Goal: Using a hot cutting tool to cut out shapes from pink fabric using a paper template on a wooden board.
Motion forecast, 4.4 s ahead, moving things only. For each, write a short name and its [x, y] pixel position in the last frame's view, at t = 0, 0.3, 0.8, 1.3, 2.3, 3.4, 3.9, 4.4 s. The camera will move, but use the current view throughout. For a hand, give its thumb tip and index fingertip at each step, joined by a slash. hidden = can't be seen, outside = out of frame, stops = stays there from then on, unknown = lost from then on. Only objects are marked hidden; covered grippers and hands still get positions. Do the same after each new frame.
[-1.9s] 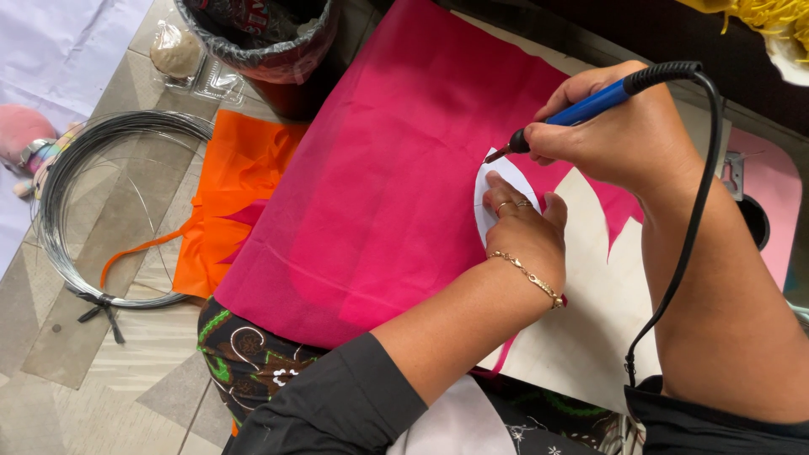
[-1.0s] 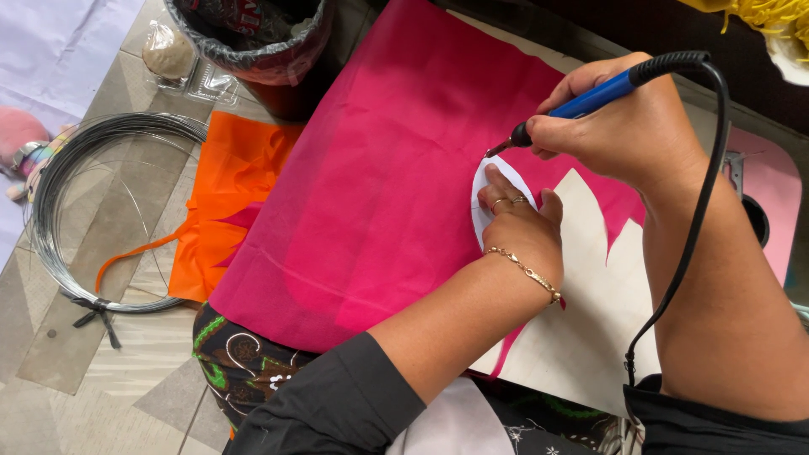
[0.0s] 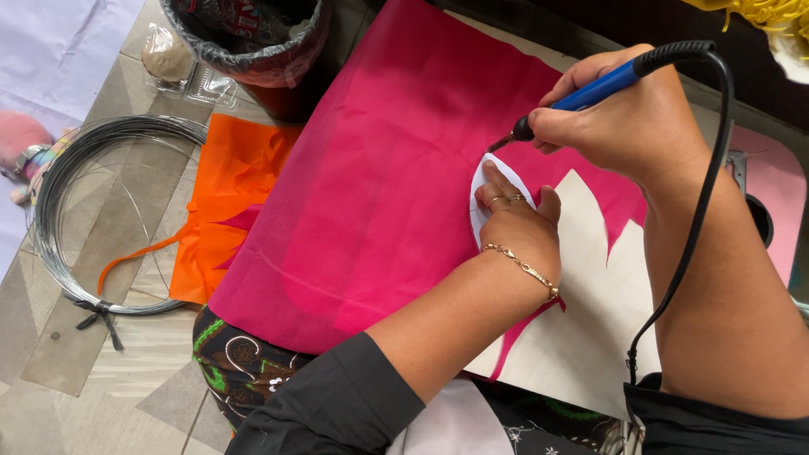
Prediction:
blue and black soldering iron: [587, 96] [588, 93] [592, 91] [594, 90] [597, 99] [633, 152] [732, 283] [769, 234]
white paper petal template: [496, 196] [496, 196] [498, 196] [499, 195] [495, 197] [497, 198] [518, 225] [537, 228]
left hand: [519, 266]/[544, 186] [524, 284]/[542, 187] [527, 284]/[544, 185] [530, 277]/[544, 184] [521, 275]/[543, 185] [518, 240]/[539, 185] [522, 293]/[546, 190] [538, 300]/[563, 198]
right hand: [547, 123]/[533, 123] [550, 120]/[536, 120] [553, 116]/[539, 116] [554, 116]/[540, 117] [551, 118]/[547, 119] [595, 154]/[599, 148] [740, 264]/[731, 257] [794, 224]/[761, 218]

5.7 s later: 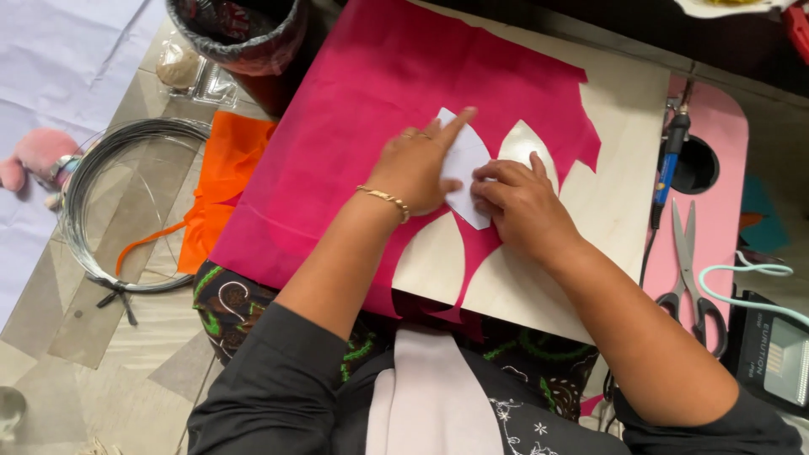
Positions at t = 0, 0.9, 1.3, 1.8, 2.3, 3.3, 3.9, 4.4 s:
white paper petal template: [464, 167] [457, 166] [464, 169] [463, 170] [454, 169] [633, 135] [719, 160] [649, 232]
large pink fabric sheet: [364, 139] [364, 139] [366, 137] [367, 133] [356, 134] [353, 143] [390, 146] [390, 146]
pink fabric petal: hidden hidden hidden hidden hidden hidden [625, 162] [539, 191]
left hand: [457, 187]/[466, 111] [425, 164]/[427, 124] [455, 183]/[453, 143] [431, 175]/[443, 123] [403, 170]/[413, 118] [447, 174]/[449, 144] [526, 216]/[529, 171] [523, 208]/[517, 192]
right hand: [477, 201]/[473, 191] [467, 211]/[475, 201] [492, 131]/[506, 114] [470, 167]/[493, 147] [445, 201]/[476, 143] [628, 141]/[655, 128] [708, 175]/[754, 134] [656, 239]/[666, 230]

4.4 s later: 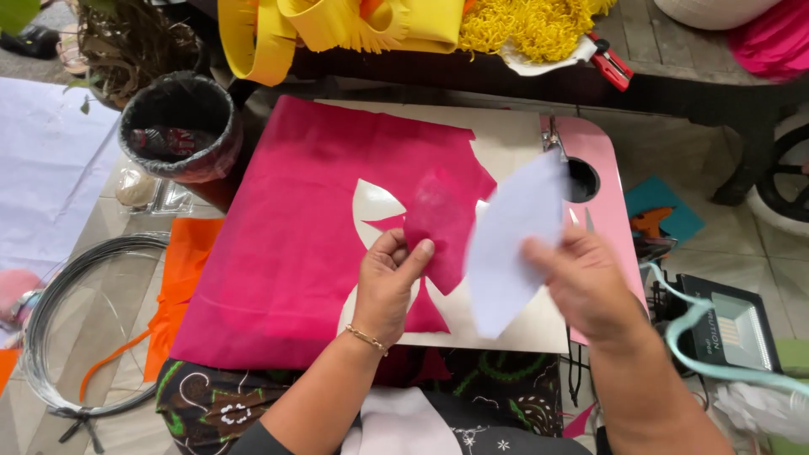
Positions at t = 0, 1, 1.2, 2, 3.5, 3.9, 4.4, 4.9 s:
white paper petal template: [518, 240] [675, 35] [668, 41] [473, 215] [478, 235] stops
large pink fabric sheet: [303, 215] [312, 210] [310, 211] [298, 224] [322, 244] [323, 243] [331, 237] [338, 237]
pink fabric petal: [439, 227] [639, 39] [629, 46] hidden hidden hidden hidden hidden
left hand: [429, 244]/[423, 232] [393, 270]/[371, 235] [392, 271]/[369, 235] [371, 257]/[357, 228] [450, 247]/[449, 206] [457, 246]/[452, 209] [457, 246]/[451, 209] [451, 239]/[466, 219]
right hand: [525, 244]/[529, 235] [684, 35]/[699, 21] [680, 39]/[695, 31] [487, 202]/[489, 189] [493, 235]/[490, 216] [496, 235]/[493, 216] [527, 278]/[523, 271] [528, 288]/[522, 286]

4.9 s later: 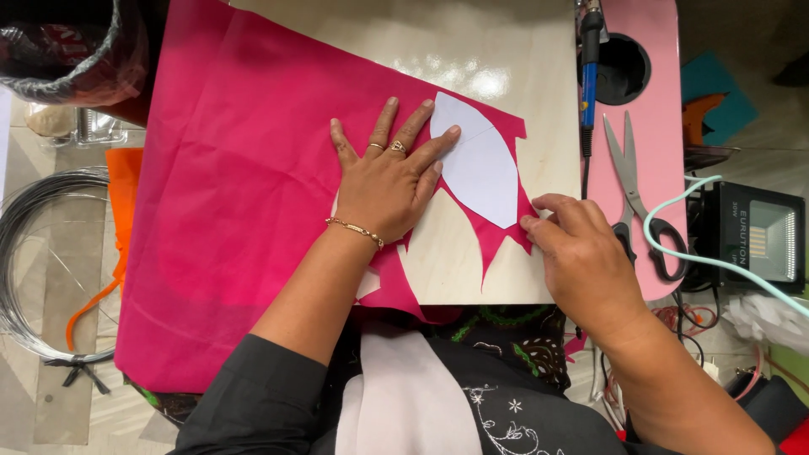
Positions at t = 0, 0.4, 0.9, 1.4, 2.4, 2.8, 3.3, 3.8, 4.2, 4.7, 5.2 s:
blue and black soldering iron: [589, 73] [589, 73] [589, 73] [589, 73] [589, 73] [588, 64] [646, 67] [671, 111] [597, 62] [565, 55] [556, 51]
left hand: [436, 167]/[457, 135] [435, 168]/[456, 135] [500, 258]/[511, 199] [481, 184]/[464, 119] [479, 183]/[463, 118] [478, 183]/[462, 118] [478, 184]/[463, 118] [479, 181]/[462, 117] stops
right hand: [536, 228]/[528, 224] [510, 230]/[500, 219] [513, 235]/[506, 229] [508, 234]/[500, 222] [652, 108]/[659, 82] [610, 84]/[581, 73] [633, 57]/[637, 55] [597, 117]/[632, 86] [530, 81]/[544, 64] [505, 79]/[518, 61] [497, 76]/[509, 56]

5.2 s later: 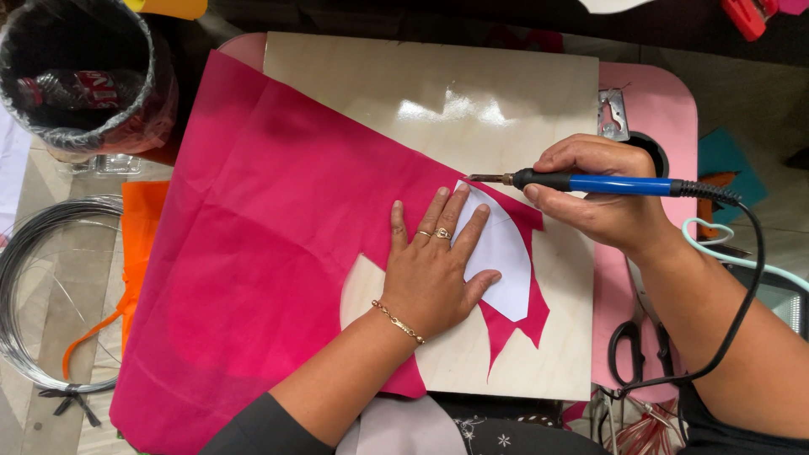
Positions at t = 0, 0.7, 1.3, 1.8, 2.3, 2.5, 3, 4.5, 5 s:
blue and black soldering iron: [587, 183] [583, 184] [583, 180] [584, 188] [596, 201] [600, 205] [612, 222] [620, 265] [611, 292]
left hand: [494, 274]/[485, 206] [496, 274]/[485, 206] [497, 273]/[464, 212] [496, 274]/[470, 204] [496, 275]/[473, 201] [497, 276]/[479, 198] [496, 275]/[479, 199] [497, 273]/[491, 203] [501, 275]/[490, 206]
right hand: [525, 190]/[539, 172] [522, 192]/[539, 175] [523, 188]/[539, 176] [524, 196]/[538, 180] [535, 206]/[549, 190] [541, 210]/[551, 193] [554, 220]/[564, 206] [558, 248]/[573, 237] [562, 260]/[571, 262]

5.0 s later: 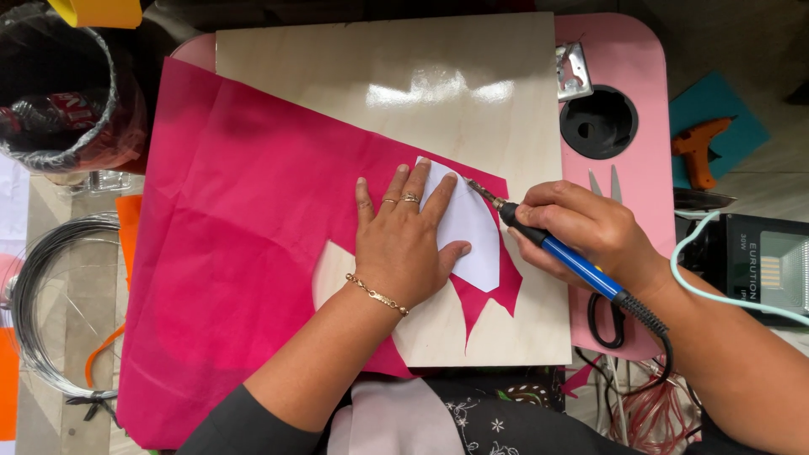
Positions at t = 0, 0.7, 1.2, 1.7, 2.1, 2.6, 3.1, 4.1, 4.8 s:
blue and black soldering iron: [556, 248] [560, 252] [570, 257] [573, 264] [572, 265] [571, 271] [574, 281] [579, 299] [576, 312]
left hand: [467, 246]/[449, 177] [465, 246]/[450, 178] [465, 246]/[459, 187] [462, 246]/[458, 191] [469, 251]/[458, 191] [472, 263]/[470, 204] [472, 262]/[471, 202] [474, 267]/[478, 208] [476, 267]/[480, 217]
right hand: [515, 222]/[524, 224] [518, 229]/[527, 231] [528, 229]/[535, 232] [530, 237]/[538, 242] [529, 235]/[538, 243] [529, 242]/[538, 249] [532, 251]/[541, 259] [536, 271]/[545, 271] [534, 283]/[545, 280]

